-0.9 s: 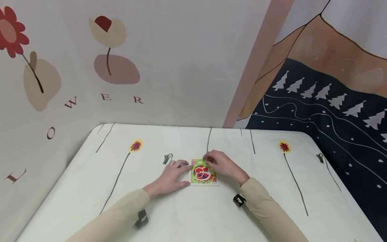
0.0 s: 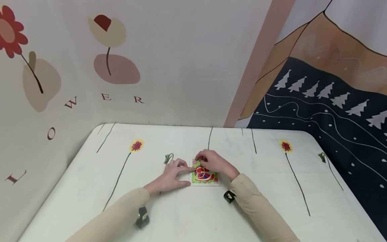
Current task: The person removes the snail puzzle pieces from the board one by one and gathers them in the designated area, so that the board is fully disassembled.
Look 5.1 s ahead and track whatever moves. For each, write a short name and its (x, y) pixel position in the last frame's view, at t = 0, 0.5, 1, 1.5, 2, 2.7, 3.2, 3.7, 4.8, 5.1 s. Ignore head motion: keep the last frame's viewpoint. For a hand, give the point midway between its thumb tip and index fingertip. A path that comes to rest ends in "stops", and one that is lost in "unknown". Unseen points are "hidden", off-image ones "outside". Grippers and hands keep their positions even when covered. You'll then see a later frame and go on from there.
green puzzle piece with pink flower: (196, 163) (196, 162) (197, 163) (197, 162) (198, 163) (201, 162) (207, 161) (216, 159) (234, 162) (236, 162)
right hand: (192, 161) (191, 164) (192, 163) (191, 162) (192, 160) (197, 159) (203, 158) (212, 157) (229, 157) (231, 159)

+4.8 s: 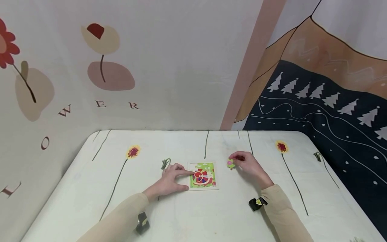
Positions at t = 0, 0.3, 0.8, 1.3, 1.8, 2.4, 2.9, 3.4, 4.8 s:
left hand: (186, 182) (186, 182) (186, 182) (186, 182) (188, 179) (193, 177) (194, 180) stops
right hand: (226, 160) (228, 161) (228, 162) (229, 161) (228, 159) (220, 161) (209, 163) (200, 164) (194, 167)

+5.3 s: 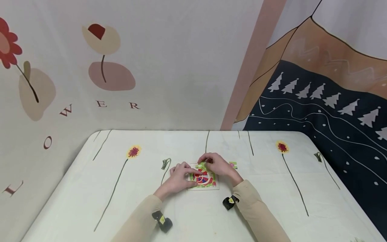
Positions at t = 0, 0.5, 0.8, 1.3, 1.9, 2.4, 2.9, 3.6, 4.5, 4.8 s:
green edge puzzle piece: (203, 166) (202, 166) (202, 166) (202, 166) (202, 166) (201, 166) (203, 166) (211, 165) (227, 164) (233, 164)
right hand: (197, 164) (197, 163) (197, 163) (197, 162) (196, 162) (197, 161) (198, 162) (209, 161) (224, 161) (229, 161)

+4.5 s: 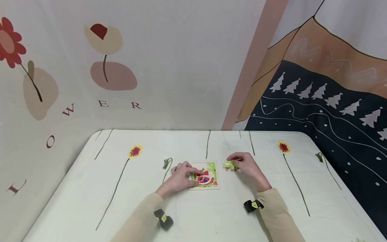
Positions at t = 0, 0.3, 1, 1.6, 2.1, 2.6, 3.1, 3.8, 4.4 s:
green edge puzzle piece: (228, 164) (234, 164) (244, 165) stops
right hand: (225, 161) (231, 160) (240, 162) (239, 162) (240, 162) (237, 159) (231, 160) (214, 163) (205, 165)

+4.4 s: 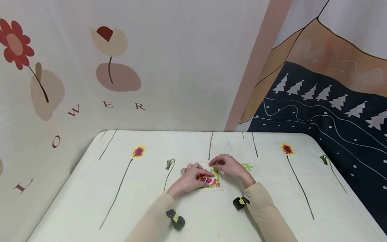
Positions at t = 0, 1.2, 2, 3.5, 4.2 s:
green corner puzzle piece: (215, 168) (216, 167) (216, 165) (251, 165) (257, 167)
right hand: (207, 166) (209, 166) (212, 161) (246, 160) (252, 163)

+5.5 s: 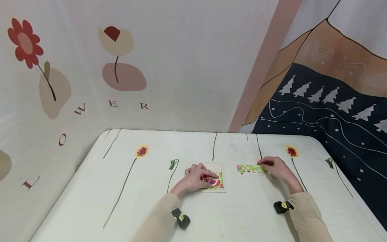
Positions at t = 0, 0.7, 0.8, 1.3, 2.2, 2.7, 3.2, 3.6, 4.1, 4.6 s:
right hand: (255, 165) (255, 164) (254, 162) (243, 162) (222, 166) (216, 171) stops

